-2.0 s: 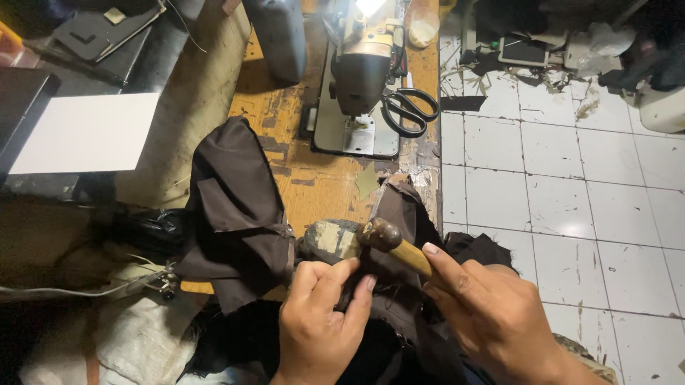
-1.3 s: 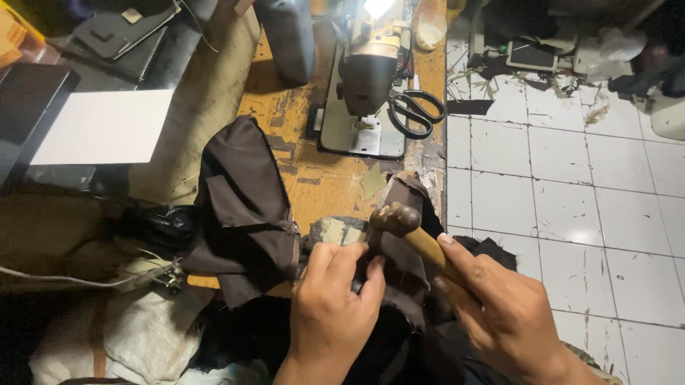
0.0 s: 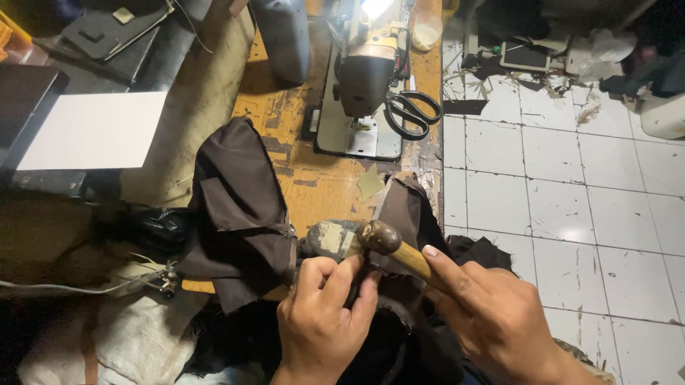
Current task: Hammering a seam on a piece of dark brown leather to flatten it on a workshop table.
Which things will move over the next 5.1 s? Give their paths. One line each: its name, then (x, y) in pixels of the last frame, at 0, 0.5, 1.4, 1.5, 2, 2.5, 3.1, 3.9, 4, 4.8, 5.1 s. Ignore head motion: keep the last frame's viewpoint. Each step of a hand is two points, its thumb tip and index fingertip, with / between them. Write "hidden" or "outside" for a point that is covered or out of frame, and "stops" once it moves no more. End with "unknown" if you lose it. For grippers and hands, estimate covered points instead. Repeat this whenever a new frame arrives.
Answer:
wooden-handled ball-peen hammer: (408, 256) (410, 257) (412, 253) (411, 252) (404, 258) (412, 263) (404, 264) (405, 266) (410, 273) (408, 261) (413, 269)
left hand: (371, 270)/(360, 258) (366, 275)/(360, 259) (369, 275)/(357, 259) (367, 274)/(357, 258) (365, 272)/(360, 257) (369, 274)/(358, 260) (368, 277)/(357, 264) (364, 278)/(357, 264) (369, 278)/(355, 263) (363, 289)/(337, 289) (366, 284)/(334, 291)
right hand: (431, 289)/(431, 251) (438, 292)/(438, 251) (432, 286)/(433, 247) (433, 286)/(435, 246) (427, 291)/(429, 252) (434, 296)/(438, 255) (426, 296)/(428, 257) (427, 297)/(429, 261) (425, 301)/(432, 266) (430, 291)/(430, 258) (431, 297)/(433, 262)

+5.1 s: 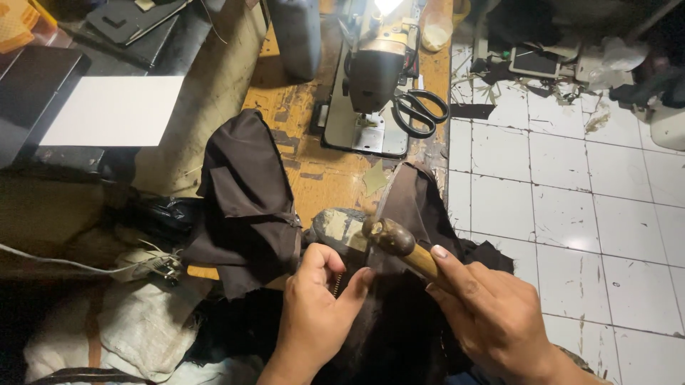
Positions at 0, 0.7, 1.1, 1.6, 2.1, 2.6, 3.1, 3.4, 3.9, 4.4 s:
wooden-handled ball-peen hammer: (417, 257) (413, 260) (414, 268) (414, 267) (415, 245) (415, 240) (411, 255) (414, 252) (417, 261) (471, 228)
left hand: (370, 271)/(339, 277) (370, 271)/(339, 276) (376, 270)/(336, 277) (375, 270)/(336, 278) (369, 269)/(335, 278) (369, 269)/(333, 277) (371, 264)/(333, 275) (360, 275)/(330, 278) (363, 270)/(331, 277) (358, 303)/(342, 273)
right hand: (434, 285)/(438, 249) (431, 289)/(434, 255) (432, 298)/(437, 260) (437, 298)/(436, 259) (437, 283)/(437, 242) (433, 278)/(435, 238) (433, 287)/(434, 248) (436, 284)/(437, 245) (435, 296)/(439, 255) (474, 270)/(495, 225)

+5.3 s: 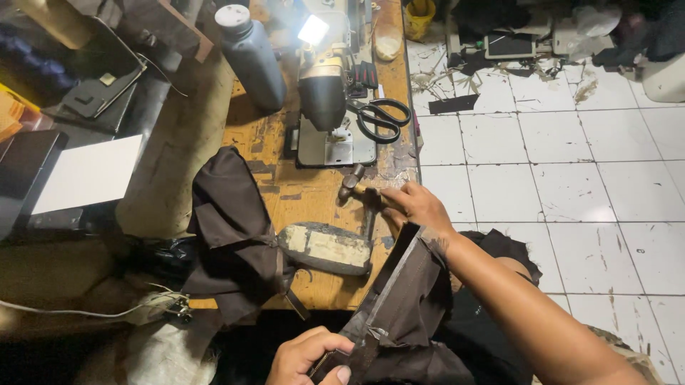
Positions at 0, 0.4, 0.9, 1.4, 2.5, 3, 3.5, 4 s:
dark brown leather piece with zipper and lining: (398, 321) (427, 319) (471, 305) (503, 363) (472, 354) (439, 350) (432, 356) (433, 349)
left hand: (349, 368)/(351, 348) (400, 341)/(390, 315) (404, 377)/(415, 344) (486, 383)/(499, 345) (439, 358)/(437, 331) (416, 331)/(417, 312) (418, 340)/(419, 319) (414, 330)/(417, 309)
right hand: (388, 209)/(383, 192) (442, 290)/(418, 248) (535, 257)/(540, 265) (487, 340)/(485, 334) (445, 310)/(455, 307) (446, 325)/(439, 313) (434, 328)/(439, 317) (436, 318)/(429, 304)

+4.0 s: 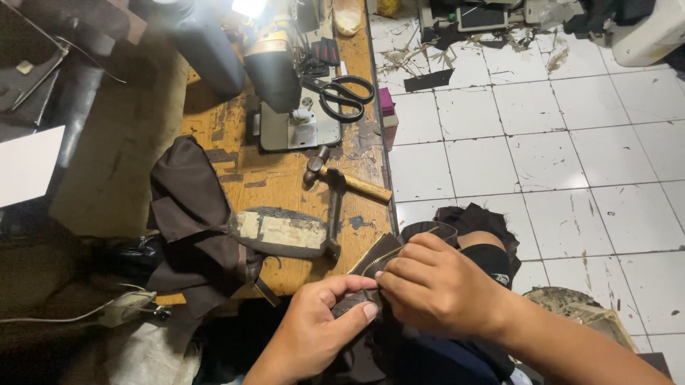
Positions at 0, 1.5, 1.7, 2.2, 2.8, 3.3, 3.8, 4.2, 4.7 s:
dark brown leather piece with zipper and lining: (387, 323) (387, 318) (387, 317) (388, 297) (353, 242) (320, 236) (334, 223) (341, 222) (344, 223)
left hand: (372, 306)/(376, 286) (377, 316)/(382, 299) (372, 313)/(381, 299) (349, 315)/(363, 293) (293, 248)/(283, 223) (283, 254)/(271, 233) stops
right hand: (385, 292)/(381, 280) (378, 295)/(386, 291) (373, 285)/(378, 284) (397, 257)/(407, 258) (330, 179)/(361, 165) (279, 182)/(290, 168) (389, 121)/(400, 110) (407, 125)/(393, 135) (401, 175)/(395, 168)

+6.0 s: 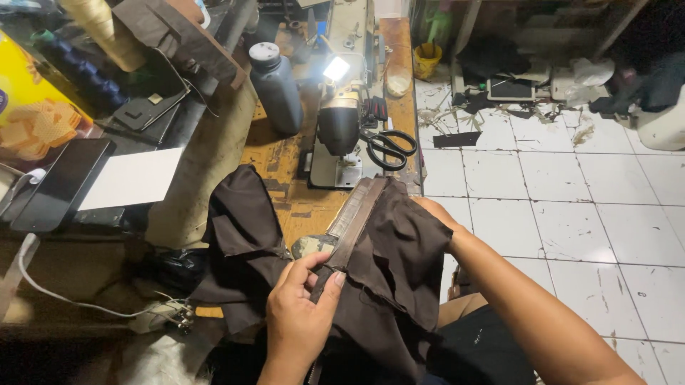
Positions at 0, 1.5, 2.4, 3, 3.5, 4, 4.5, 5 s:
wooden-handled ball-peen hammer: hidden (383, 249) (374, 255) (372, 260) (372, 260) (374, 269) stops
dark brown leather piece with zipper and lining: (377, 267) (355, 263) (352, 266) (353, 269) (352, 270) (351, 273) (353, 276) (354, 278)
right hand: (402, 220)/(402, 218) (400, 282)/(391, 240) (389, 283)/(379, 243) (383, 284)/(375, 247) (384, 283)/(375, 247) (389, 294)/(377, 256) stops

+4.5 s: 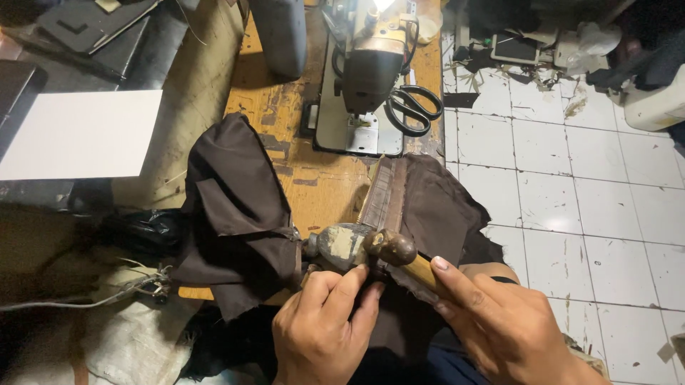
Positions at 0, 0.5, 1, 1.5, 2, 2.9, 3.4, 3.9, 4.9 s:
wooden-handled ball-peen hammer: (420, 268) (417, 273) (416, 274) (411, 279) (412, 283) (410, 292) (438, 257) (428, 171) (462, 219)
dark brown leather piece with zipper and lining: (400, 280) (400, 282) (399, 284) (397, 289) (396, 293) (394, 302) (402, 282) (413, 271) (414, 265)
left hand: (376, 282)/(364, 268) (372, 285)/(363, 267) (373, 286)/(365, 269) (374, 287)/(363, 270) (374, 287)/(361, 273) (369, 290)/(358, 280) (369, 297)/(358, 282) (380, 295)/(367, 271) (382, 279)/(373, 262)
right hand: (443, 303)/(442, 262) (444, 309)/(440, 267) (445, 308)/(440, 267) (443, 310)/(434, 275) (436, 310)/(432, 276) (434, 322)/(430, 289) (454, 292)/(463, 242) (408, 207)/(418, 207) (471, 257)/(475, 207)

